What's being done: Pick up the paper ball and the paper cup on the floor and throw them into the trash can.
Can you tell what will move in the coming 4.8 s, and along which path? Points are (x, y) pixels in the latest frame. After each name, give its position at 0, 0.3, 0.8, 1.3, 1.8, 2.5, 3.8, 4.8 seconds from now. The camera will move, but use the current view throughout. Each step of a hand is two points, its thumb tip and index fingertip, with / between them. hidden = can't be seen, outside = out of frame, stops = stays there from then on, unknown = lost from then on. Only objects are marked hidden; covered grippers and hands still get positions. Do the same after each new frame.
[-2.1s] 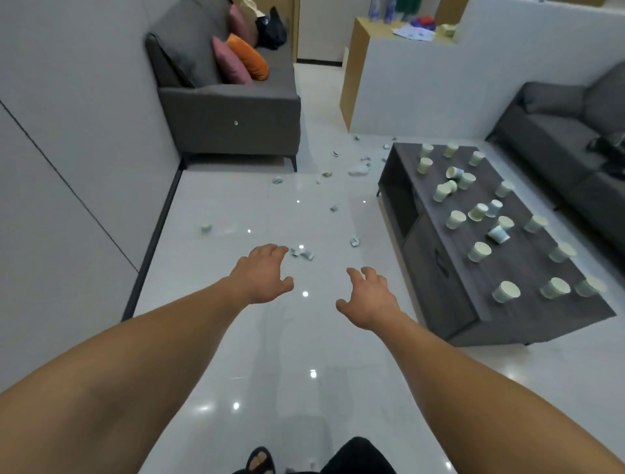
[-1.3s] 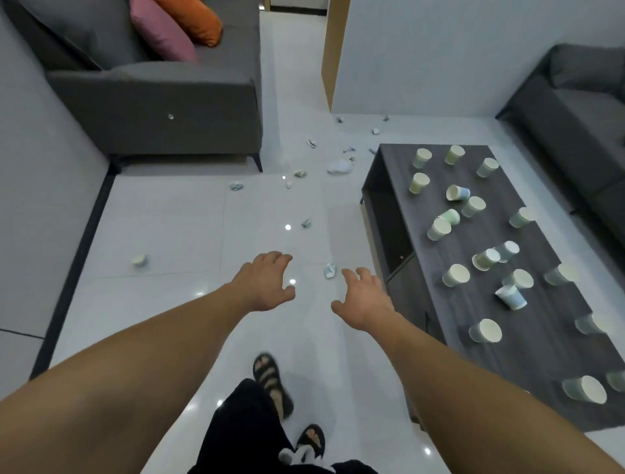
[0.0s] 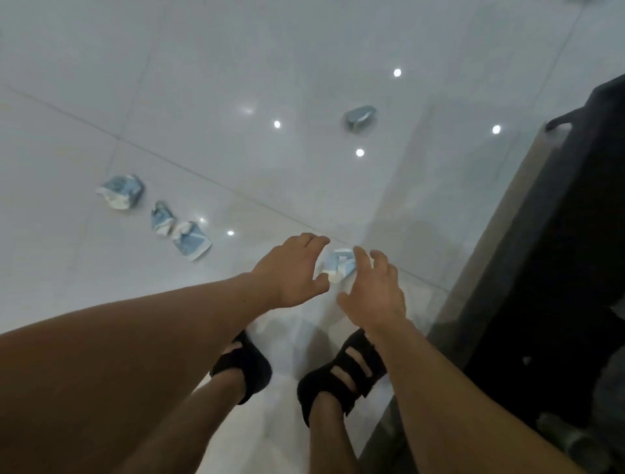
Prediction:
crumpled blue-white paper cup: (340, 264) (334, 266) (282, 272) (109, 298) (146, 284) outside hidden hidden
flattened blue-white paper cup: (192, 240) (192, 240) (192, 240) (192, 240) (192, 252) outside hidden hidden
left hand: (328, 273)/(325, 234) (309, 273)/(305, 247) (292, 281)/(280, 247) (106, 306)/(100, 295) (144, 287)/(142, 283) outside unknown
right hand: (341, 292)/(359, 246) (329, 284)/(339, 245) (287, 290)/(288, 260) (143, 290)/(138, 237) (201, 262)/(180, 244) outside unknown

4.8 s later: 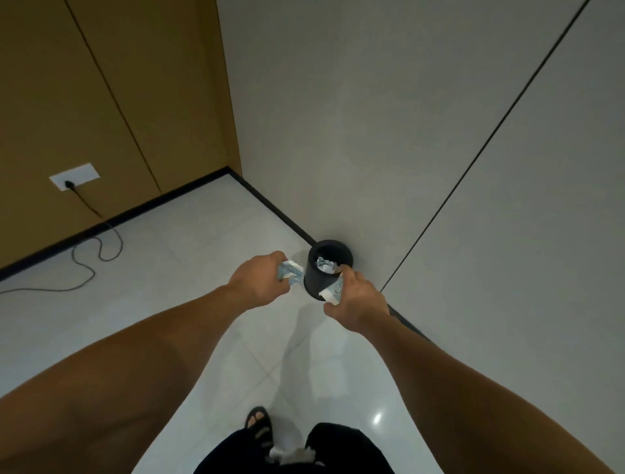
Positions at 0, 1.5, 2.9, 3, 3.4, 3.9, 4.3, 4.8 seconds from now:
crumpled blue-white paper cup: (290, 272) (328, 240) hidden hidden hidden hidden hidden hidden
left hand: (289, 279)/(283, 264) (322, 251)/(322, 239) (466, 416)/(521, 418) (489, 473)/outside outside outside unknown
right hand: (323, 305)/(343, 264) (330, 257)/(343, 248) (443, 466)/outside outside outside outside unknown

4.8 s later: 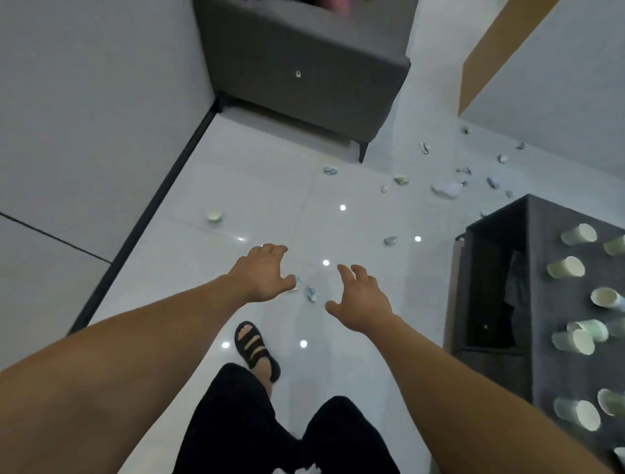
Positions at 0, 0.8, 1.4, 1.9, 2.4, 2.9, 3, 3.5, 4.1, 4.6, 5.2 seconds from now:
small blue-white paper ball: (311, 293) (311, 293) (309, 295) (275, 287) (272, 284) (245, 247) (236, 242) (122, 383) outside hidden hidden
crushed round blue-white paper cup: (295, 283) (295, 283) (295, 283) (295, 283) (288, 285) (275, 241) (268, 236) (183, 311) outside hidden hidden
left hand: (296, 276)/(283, 244) (312, 272)/(300, 264) (302, 293)/(296, 294) (279, 289)/(274, 287) (275, 285)/(269, 282) (250, 250)/(241, 245) (242, 244)/(231, 239) (136, 389)/(110, 384) outside unknown
right hand: (328, 300)/(342, 262) (326, 287)/(328, 270) (308, 303)/(307, 287) (298, 292)/(291, 271) (290, 292)/(284, 277) (275, 250)/(267, 229) (268, 245)/(258, 221) (197, 326)/(151, 300) outside unknown

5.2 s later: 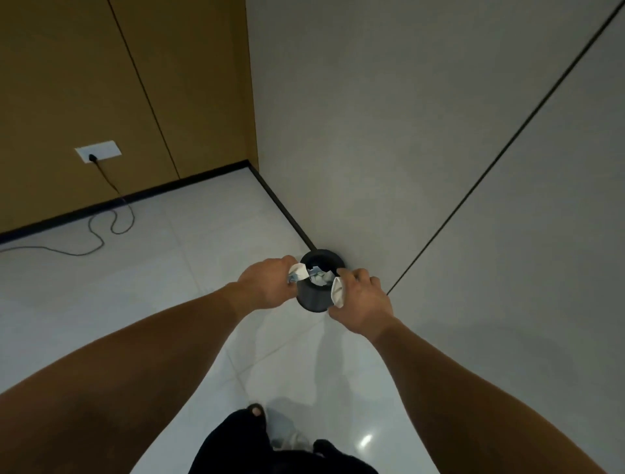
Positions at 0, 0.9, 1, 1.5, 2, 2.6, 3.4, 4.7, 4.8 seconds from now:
small blue-white paper ball: (297, 274) (319, 216) (318, 226) hidden hidden hidden hidden hidden hidden
crushed round blue-white paper cup: (338, 291) (340, 228) (334, 237) (325, 257) hidden hidden hidden hidden hidden
left hand: (294, 283)/(294, 263) (318, 217)/(319, 213) (317, 227)/(317, 223) (314, 257)/(318, 246) (323, 217)/(330, 209) (379, 278)/(407, 272) outside unknown
right hand: (330, 305)/(341, 267) (333, 232)/(344, 217) (327, 241)/(338, 227) (318, 264)/(333, 255) (323, 235)/(344, 231) (366, 307)/(406, 315) outside unknown

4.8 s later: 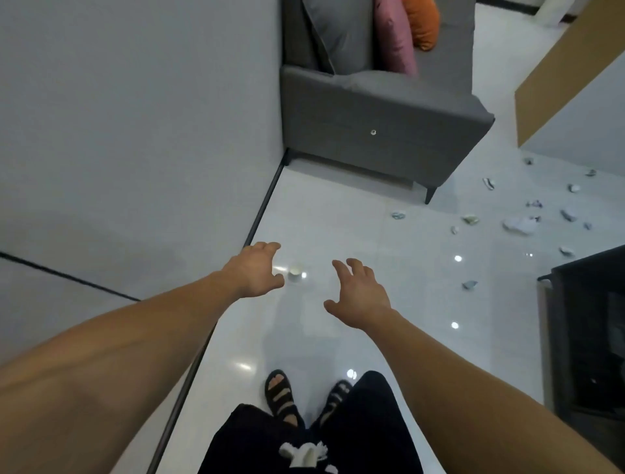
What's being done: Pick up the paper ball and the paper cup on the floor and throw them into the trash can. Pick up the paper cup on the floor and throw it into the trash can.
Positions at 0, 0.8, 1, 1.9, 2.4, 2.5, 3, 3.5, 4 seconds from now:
intact paper cup: (295, 272) (295, 272) (295, 272) (331, 254) (414, 241) (426, 242) (469, 246) (455, 276) (473, 261)
squashed blue paper cup: (470, 285) (470, 285) (470, 285) (470, 285) (470, 285) (470, 285) (470, 285) (470, 285) (494, 279)
left hand: (282, 276)/(276, 242) (293, 256)/(287, 246) (287, 267)/(282, 256) (337, 249)/(336, 238) (426, 239)/(426, 226) (439, 239)/(440, 228) (481, 243)/(484, 234) (466, 277)/(468, 268) (487, 262)/(489, 253)
right hand: (327, 300)/(337, 259) (302, 262)/(306, 245) (293, 275)/(293, 256) (351, 228)/(351, 234) (440, 245)/(453, 249) (453, 246)/(467, 251) (487, 262)/(501, 265) (462, 289)/(470, 281) (493, 279)/(499, 276)

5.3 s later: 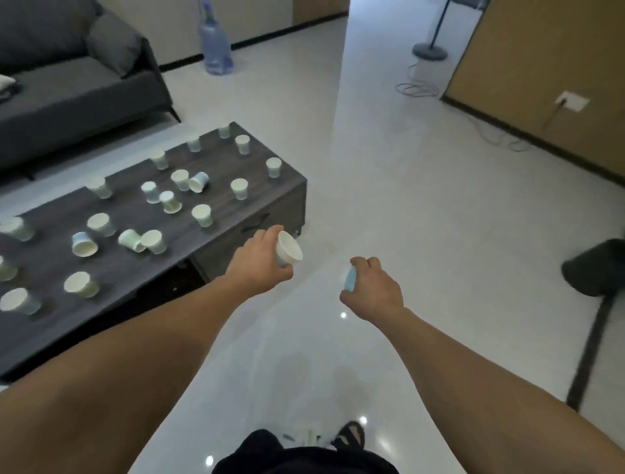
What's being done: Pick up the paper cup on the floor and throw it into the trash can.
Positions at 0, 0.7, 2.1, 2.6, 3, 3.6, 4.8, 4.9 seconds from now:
intact paper cup: (287, 249) (494, 173) outside outside outside hidden hidden hidden
squashed blue paper cup: (351, 280) (522, 220) outside outside outside hidden hidden hidden
left hand: (291, 269)/(281, 230) (492, 184)/(496, 156) outside outside outside outside outside outside
right hand: (343, 289)/(354, 259) (522, 215)/(544, 202) outside outside outside outside outside outside

